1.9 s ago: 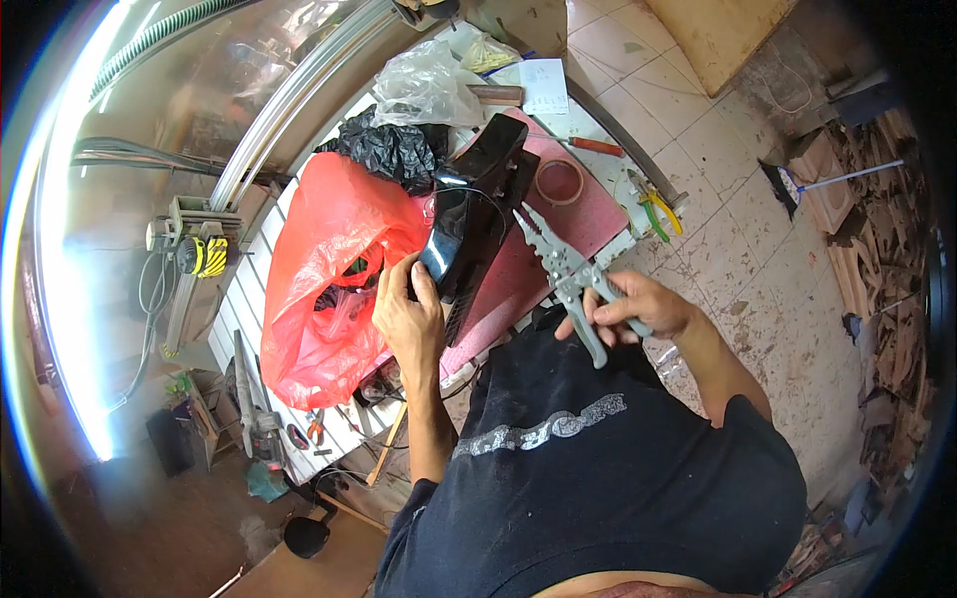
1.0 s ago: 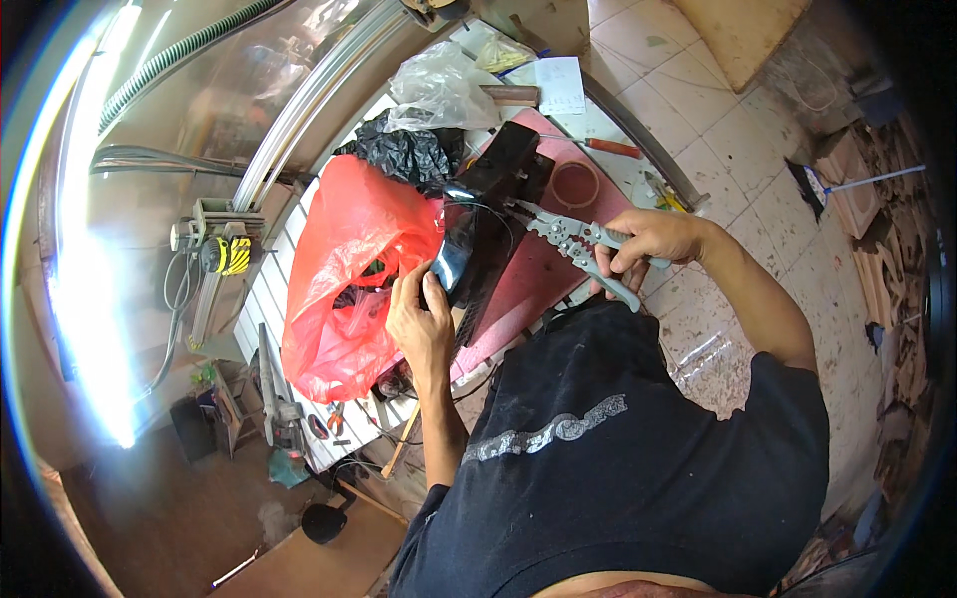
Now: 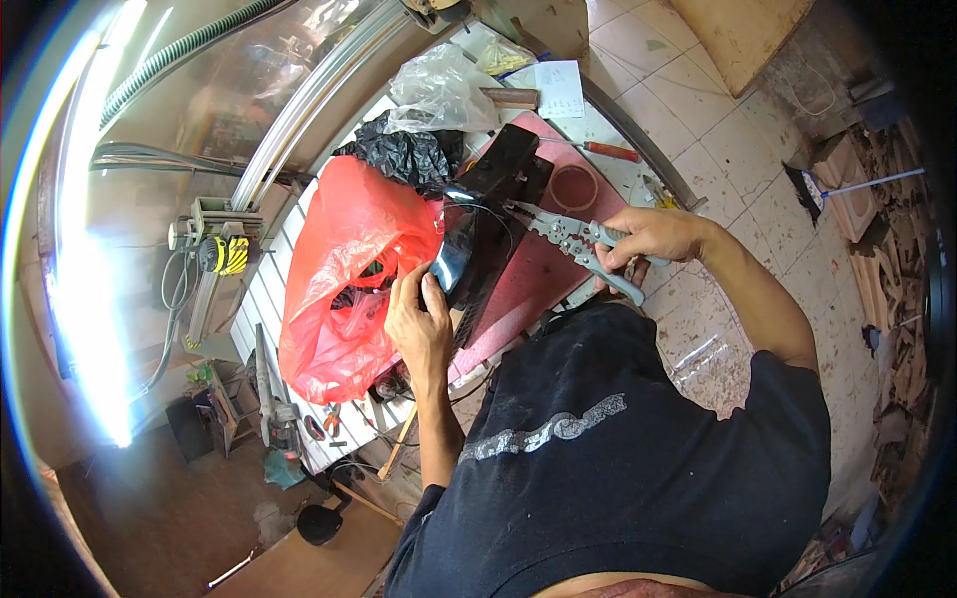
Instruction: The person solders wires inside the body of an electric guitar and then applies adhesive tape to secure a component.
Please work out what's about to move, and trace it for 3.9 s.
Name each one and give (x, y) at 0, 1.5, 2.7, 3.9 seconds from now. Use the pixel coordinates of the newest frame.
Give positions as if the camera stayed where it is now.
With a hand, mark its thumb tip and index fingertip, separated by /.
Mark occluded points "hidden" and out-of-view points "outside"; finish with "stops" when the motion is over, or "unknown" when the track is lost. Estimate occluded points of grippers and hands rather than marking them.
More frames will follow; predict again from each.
black electric guitar body: (481, 223) (491, 219) (507, 232) (503, 226)
grey wire stripper pliers: (573, 239) (647, 206) (636, 221) (636, 221)
left hand: (426, 277)/(426, 266) (446, 272)/(442, 263) (478, 284)/(465, 271) (467, 278)/(458, 268)
right hand: (608, 266)/(609, 270) (642, 216)/(655, 221) (566, 203)/(561, 210) (557, 201)/(557, 209)

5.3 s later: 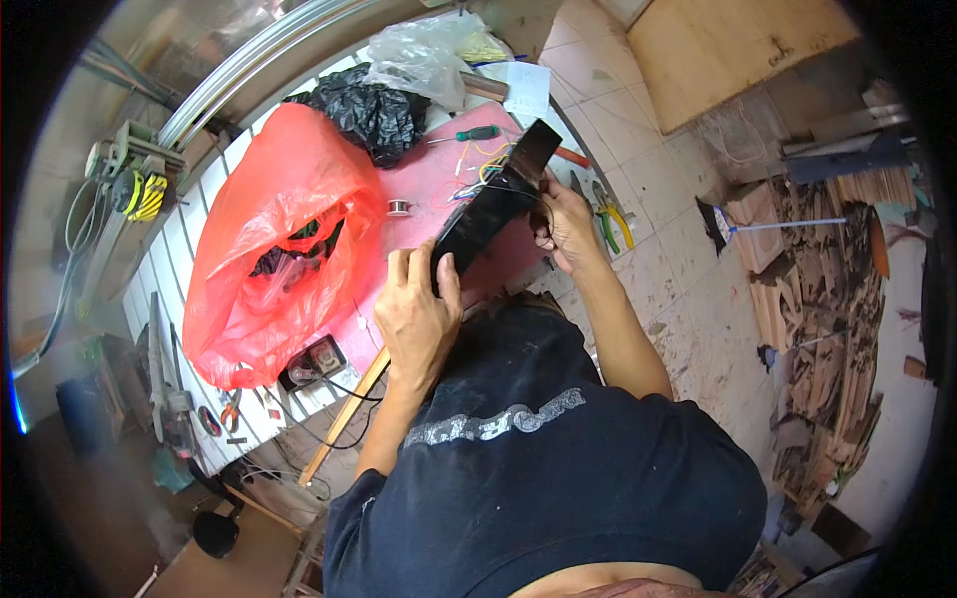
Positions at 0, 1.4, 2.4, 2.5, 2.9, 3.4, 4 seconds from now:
black electric guitar body: (490, 208) (477, 197) (472, 194) (472, 194) (469, 193) (470, 191) (473, 199)
thin black wire: (519, 191) (498, 187) (490, 184) (491, 184) (490, 183) (491, 186) (501, 182)
left hand: (446, 258)/(431, 243) (427, 251)/(415, 238) (419, 248)/(410, 235) (419, 248)/(410, 235) (417, 248)/(407, 233) (417, 247)/(406, 234) (428, 247)/(414, 236)
right hand: (534, 189)/(527, 196) (512, 189)/(506, 182) (496, 193)/(505, 184) (498, 194)/(507, 186) (497, 195)/(501, 187) (496, 194)/(505, 185) (509, 203)/(522, 187)

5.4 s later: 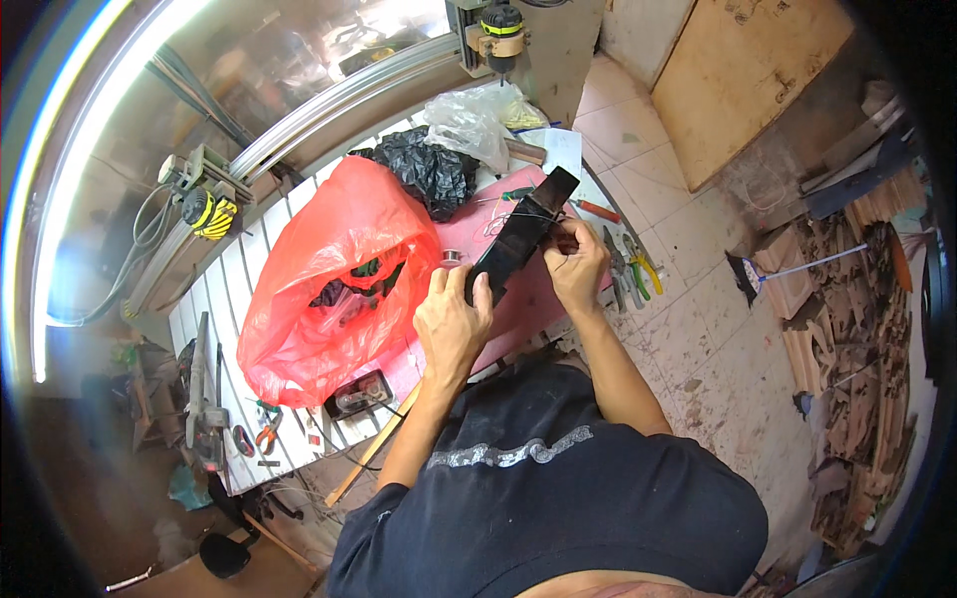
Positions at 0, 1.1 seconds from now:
right hand: (554, 240)/(561, 230) (590, 225)/(588, 228)

